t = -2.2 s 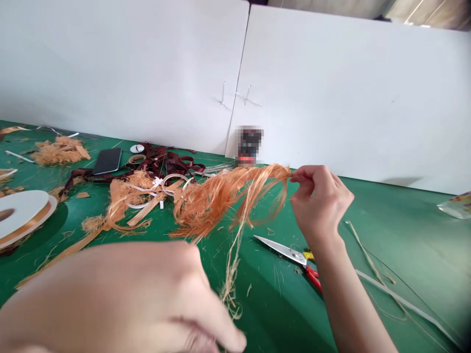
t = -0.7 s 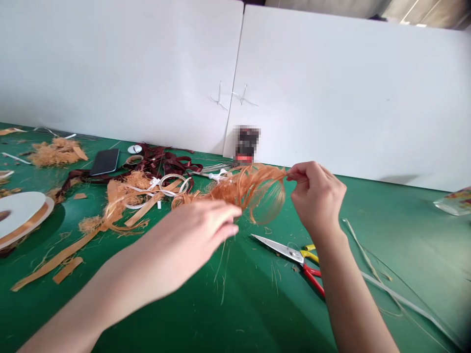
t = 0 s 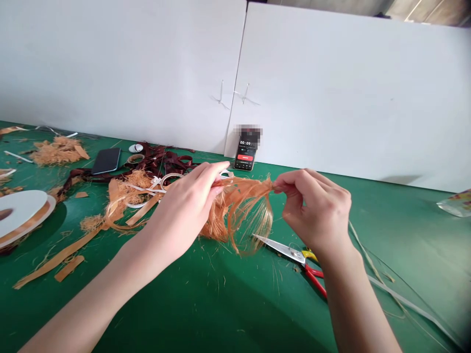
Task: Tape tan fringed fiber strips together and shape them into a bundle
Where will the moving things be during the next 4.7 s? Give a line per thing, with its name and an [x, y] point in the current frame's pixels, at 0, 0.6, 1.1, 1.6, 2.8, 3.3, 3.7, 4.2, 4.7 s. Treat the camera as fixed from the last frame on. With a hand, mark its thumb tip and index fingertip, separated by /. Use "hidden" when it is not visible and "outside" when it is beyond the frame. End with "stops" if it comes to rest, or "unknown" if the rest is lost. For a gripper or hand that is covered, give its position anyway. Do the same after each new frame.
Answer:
tan fringed fiber strip: [232, 203] [225, 199] [224, 200] [223, 199] [222, 197] [254, 181] [266, 179] [223, 187] [223, 185]
left hand: [218, 186]/[228, 167] [246, 224]/[257, 223] [238, 341]/[251, 284] [243, 327]/[253, 336] [261, 271]/[266, 237] [201, 153]/[207, 153] [213, 187]/[215, 178] [182, 161]/[178, 146] [173, 154]/[173, 139]
right hand: [301, 189]/[277, 190] [311, 190]/[291, 183] [305, 191]/[290, 181] [300, 183]/[284, 179] [299, 184]/[283, 180] [344, 174]/[336, 167] [335, 171]/[330, 162] [304, 182]/[290, 180] [299, 181]/[292, 185]

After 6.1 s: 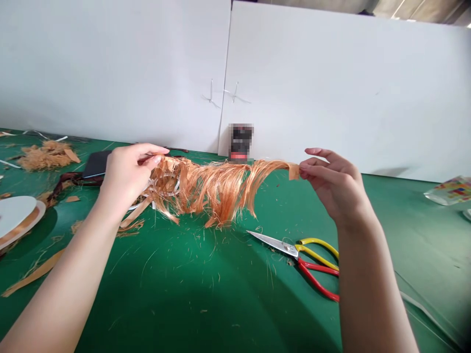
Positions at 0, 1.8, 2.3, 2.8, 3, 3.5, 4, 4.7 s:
tan fringed fiber strip: [221, 184] [230, 238] [232, 230] [239, 183] [241, 161] [224, 198] stops
black tape roll: hidden hidden hidden [114, 137] [118, 130] [210, 231] [212, 246] [219, 253]
left hand: [163, 158]/[166, 152] [148, 162]/[141, 156] unknown
right hand: [305, 167]/[309, 153] [301, 195]/[288, 194] [307, 191]/[296, 187] unknown

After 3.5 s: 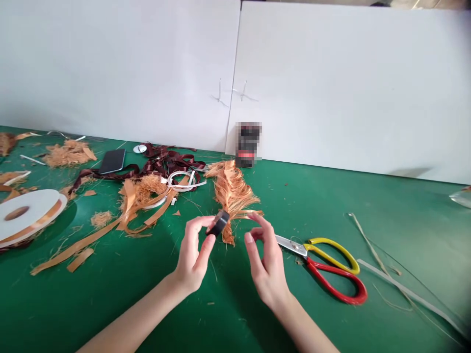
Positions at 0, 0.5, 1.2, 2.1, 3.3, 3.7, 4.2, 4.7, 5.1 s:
black tape roll: [219, 225] [220, 240] [228, 245] [228, 246] [232, 256] [230, 257] [233, 257] [231, 252] [231, 249]
left hand: [210, 235]/[213, 220] [209, 241]/[217, 224] [231, 268]/[227, 231] [218, 233]/[223, 240] [222, 251]/[222, 259] [229, 244]/[229, 259] [226, 222]/[224, 238] [182, 204]/[183, 200] [176, 195]/[181, 185]
right hand: [247, 235]/[247, 219] [235, 246]/[232, 234] [246, 239]/[235, 228] [239, 247]/[238, 250] [242, 247]/[241, 256] [233, 260]/[248, 268] [235, 259]/[250, 270] [234, 255]/[247, 266] [242, 252]/[249, 265]

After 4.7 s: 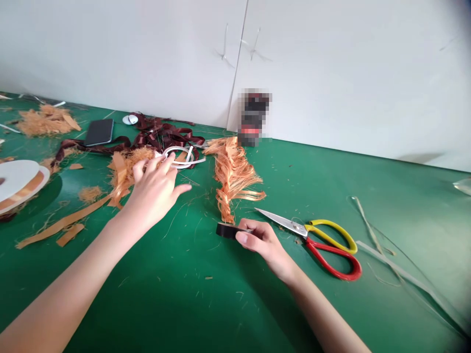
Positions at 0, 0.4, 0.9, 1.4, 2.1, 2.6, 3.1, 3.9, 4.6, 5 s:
black tape roll: [232, 231] [232, 228] [229, 230] [228, 249] [238, 248] stops
left hand: [178, 180]/[179, 177] [170, 169]/[176, 159] [171, 174]/[182, 167] [220, 206]/[221, 207] [220, 215]/[223, 213] [221, 235]/[231, 214] [232, 225]/[228, 241] [234, 250]/[225, 243] [224, 227]/[226, 222] [229, 236]/[229, 239]
right hand: [235, 234]/[248, 245] [245, 231]/[250, 244] [238, 231]/[246, 245] [227, 246]/[242, 261] [235, 233]/[231, 240] [232, 234]/[228, 242] [253, 220]/[245, 220] [222, 260]/[222, 240] [233, 230]/[230, 235] [236, 234]/[234, 225]

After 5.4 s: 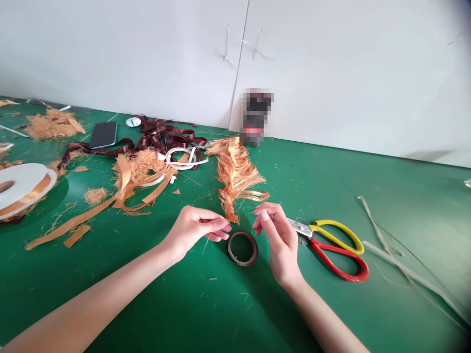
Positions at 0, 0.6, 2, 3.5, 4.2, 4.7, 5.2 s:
black tape roll: [242, 249] [242, 249] [242, 249] [230, 248] [237, 232] [235, 222] [243, 220]
left hand: [231, 221]/[229, 225] [236, 228]/[237, 235] unknown
right hand: [263, 212]/[257, 216] [224, 251]/[229, 232] [282, 208]/[286, 200] [240, 255]/[241, 227] [246, 226]/[242, 233] [250, 226]/[244, 222] [264, 213]/[255, 245]

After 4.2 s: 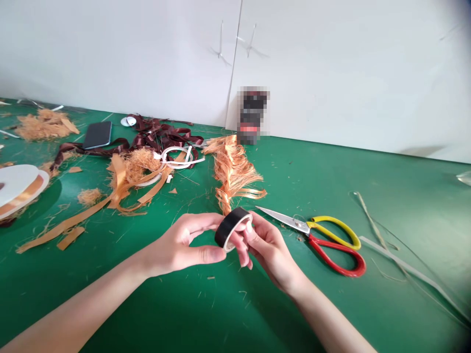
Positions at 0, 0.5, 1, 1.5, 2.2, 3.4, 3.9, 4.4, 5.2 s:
black tape roll: [233, 229] [230, 220] [240, 217] [240, 213] [235, 213] [248, 227] [246, 215] [226, 202] [229, 200]
left hand: [232, 250]/[242, 248] [218, 220]/[232, 209] [227, 224]/[235, 207] [239, 221]/[231, 230] [236, 209]/[239, 230] [240, 222]/[246, 250] [238, 226]/[258, 230] [256, 217]/[247, 216] [246, 209]/[246, 220]
right hand: [242, 223]/[238, 230] [246, 223]/[240, 220] [260, 210]/[252, 242] [247, 201]/[249, 225] [244, 212]/[247, 222] [248, 228]/[251, 239] [254, 210]/[258, 220] [240, 201]/[240, 198] [250, 194]/[250, 190]

